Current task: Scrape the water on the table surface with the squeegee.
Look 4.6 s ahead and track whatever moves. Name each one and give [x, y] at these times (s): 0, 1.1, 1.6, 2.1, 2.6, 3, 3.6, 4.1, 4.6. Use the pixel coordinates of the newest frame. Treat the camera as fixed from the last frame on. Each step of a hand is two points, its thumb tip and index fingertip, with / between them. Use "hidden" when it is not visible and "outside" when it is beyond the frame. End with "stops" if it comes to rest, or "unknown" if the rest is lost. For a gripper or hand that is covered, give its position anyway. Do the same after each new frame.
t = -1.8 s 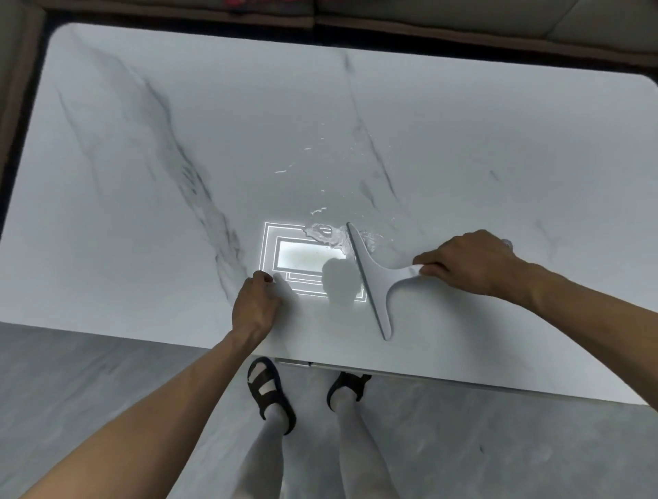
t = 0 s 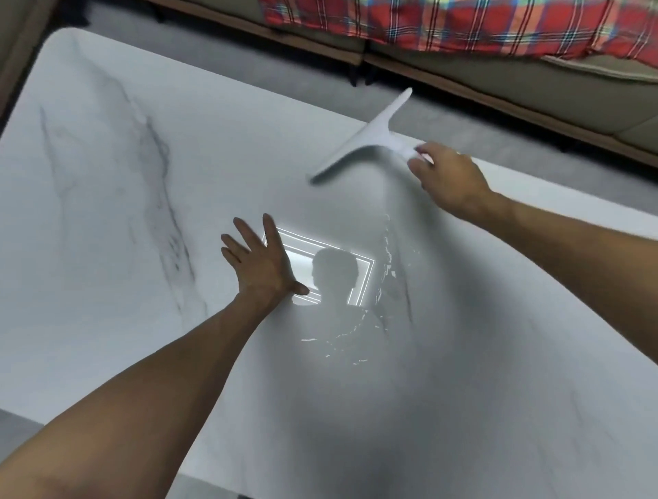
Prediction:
white squeegee: [376, 134] [475, 162] [492, 252] [496, 211] [488, 188] [454, 272] [479, 186] [344, 284] [448, 382]
left hand: [310, 290]/[265, 220] [321, 285]/[307, 250] [320, 287]/[323, 283] [317, 311]/[312, 298] [313, 302]/[298, 284] [328, 293]/[311, 264] [291, 294]/[285, 302] [244, 348]/[248, 330] [247, 383]/[247, 365]
right hand: [410, 156]/[405, 153] [489, 200]/[484, 183] [520, 281]/[507, 269] [502, 247]/[496, 255] [493, 220]/[482, 225] [485, 311]/[481, 286] [485, 212]/[472, 213] [385, 322]/[375, 294] [508, 421]/[491, 387]

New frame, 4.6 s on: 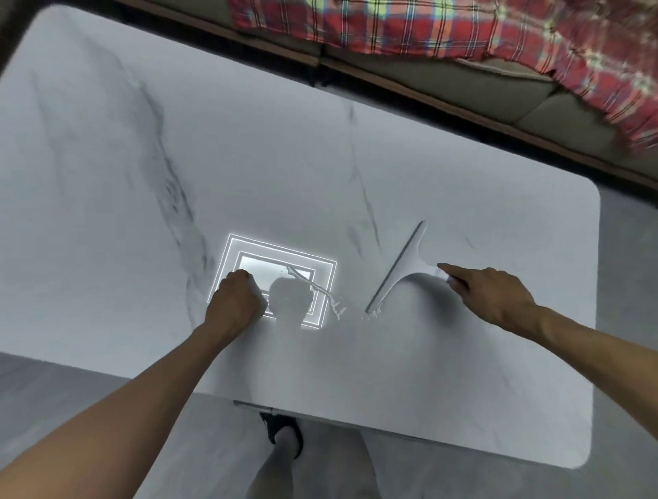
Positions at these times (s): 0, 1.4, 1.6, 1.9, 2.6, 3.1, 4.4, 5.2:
white squeegee: [409, 263] [371, 294] [403, 296] [337, 326] [291, 386] [424, 354] [496, 367] [397, 380]
left hand: [248, 292]/[246, 281] [275, 316]/[275, 309] [296, 312]/[291, 306] [268, 337]/[255, 314] [246, 356]/[246, 359] [369, 369]/[353, 340] [395, 375]/[376, 356] [334, 364]/[326, 372]
right hand: [452, 275]/[439, 262] [423, 303]/[402, 286] [454, 303]/[432, 287] [384, 328]/[363, 310] [333, 380]/[313, 368] [475, 348]/[454, 337] [541, 360]/[518, 349] [436, 367]/[417, 360]

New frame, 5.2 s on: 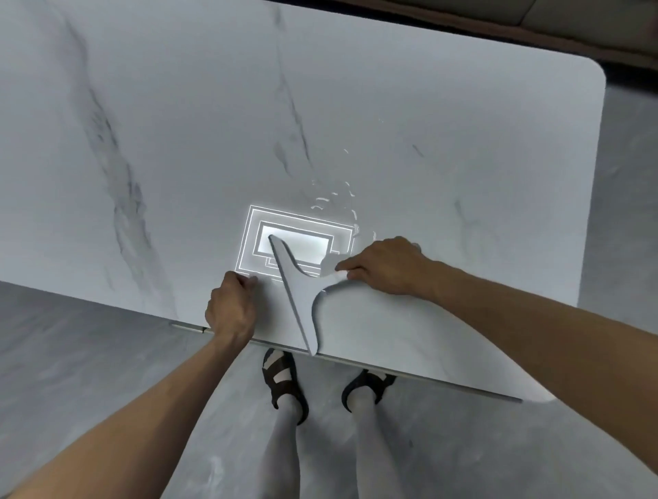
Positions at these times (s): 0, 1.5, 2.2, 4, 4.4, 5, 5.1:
white squeegee: [302, 288] [324, 169] outside [525, 23] [502, 127] [560, 72] [542, 111]
left hand: [244, 276]/[241, 286] [252, 194]/[245, 184] [334, 193]/[291, 129] [365, 168]/[362, 185] [365, 205]/[357, 192] [382, 193]/[366, 189] [387, 188]/[367, 179]
right hand: [345, 273]/[330, 269] [373, 155]/[362, 160] [419, 13]/[413, 28] [536, 49]/[522, 61] [518, 149]/[508, 161] [568, 101]/[555, 116] [550, 143]/[541, 156]

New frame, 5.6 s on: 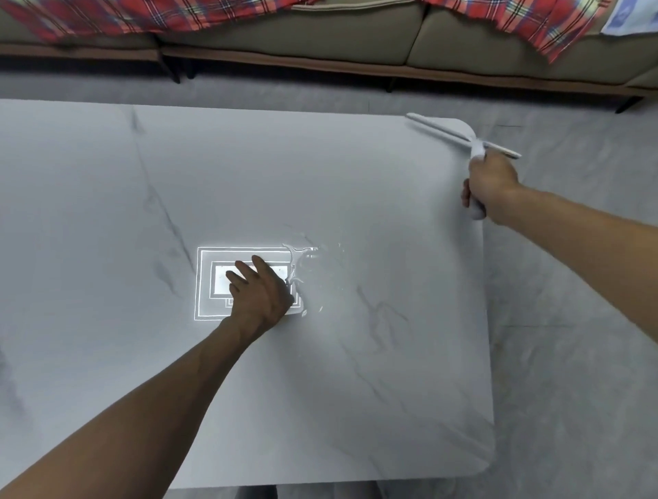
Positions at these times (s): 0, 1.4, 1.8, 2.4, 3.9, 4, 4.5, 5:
white squeegee: [473, 141] [324, 248] [393, 266] [287, 175] [193, 398] [201, 438] [341, 423] outside
left hand: [279, 283]/[256, 284] [251, 301]/[244, 291] [245, 336]/[242, 323] [187, 369]/[179, 343] [157, 480]/[140, 453] [158, 482]/[146, 455] [192, 484]/[185, 454] outside/[127, 475]
right hand: [480, 151]/[464, 170] [365, 281]/[353, 250] [435, 290]/[423, 268] [300, 206]/[298, 194] [244, 417]/[230, 388] [257, 440]/[237, 413] [394, 422]/[372, 396] [210, 493]/[197, 473]

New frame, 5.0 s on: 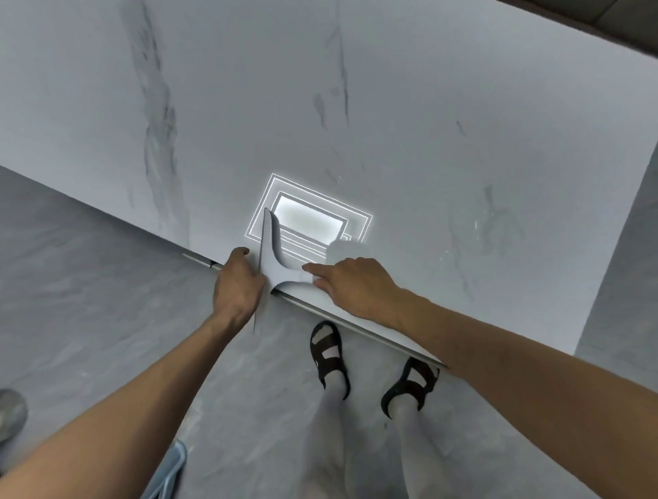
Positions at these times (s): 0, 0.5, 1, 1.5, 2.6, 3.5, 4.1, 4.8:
white squeegee: [273, 272] [440, 285] [296, 227] [479, 245] [422, 356] [549, 388] [640, 349] [552, 367]
left hand: [252, 272]/[242, 249] [308, 249]/[303, 239] [259, 237]/[249, 224] [395, 269]/[391, 269] [378, 339]/[365, 308] [482, 355]/[472, 331] [499, 353]/[479, 330] [444, 318]/[428, 316]
right hand: [318, 277]/[306, 264] [504, 292]/[480, 276] [342, 221]/[329, 217] [543, 268]/[520, 255] [472, 354]/[447, 337] [610, 381]/[575, 363] outside [608, 348]/[576, 336]

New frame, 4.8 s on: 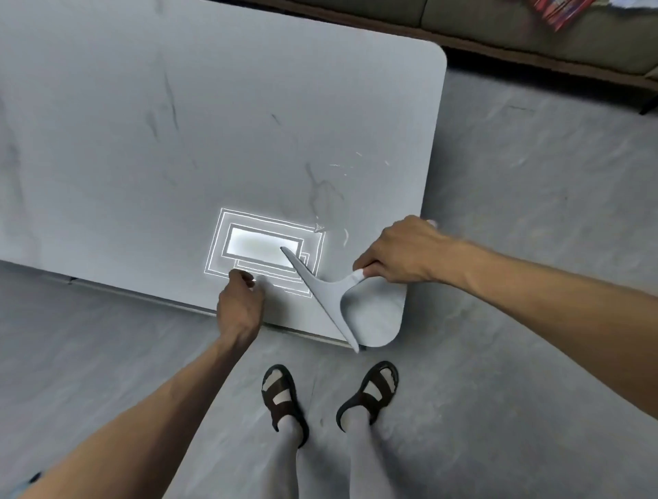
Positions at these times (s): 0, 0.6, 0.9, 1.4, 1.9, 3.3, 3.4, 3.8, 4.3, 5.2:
white squeegee: [328, 294] [291, 270] [393, 239] [454, 179] [354, 72] [434, 88] [419, 97] [389, 206] [389, 132] [424, 177]
left hand: [259, 278]/[252, 281] [252, 286]/[250, 274] [308, 276]/[301, 260] [314, 247]/[302, 250] [283, 251]/[289, 260] [382, 284]/[351, 265] [377, 287]/[351, 268] [348, 299]/[344, 286] [340, 316]/[316, 298] [326, 328]/[325, 313]
right hand: [362, 266]/[351, 265] [331, 252]/[319, 252] [448, 235]/[433, 232] [513, 183]/[500, 191] [358, 83]/[355, 96] [439, 107]/[431, 116] [422, 114]/[417, 117] [431, 210]/[409, 196] [406, 147]/[392, 141] [460, 186]/[449, 185]

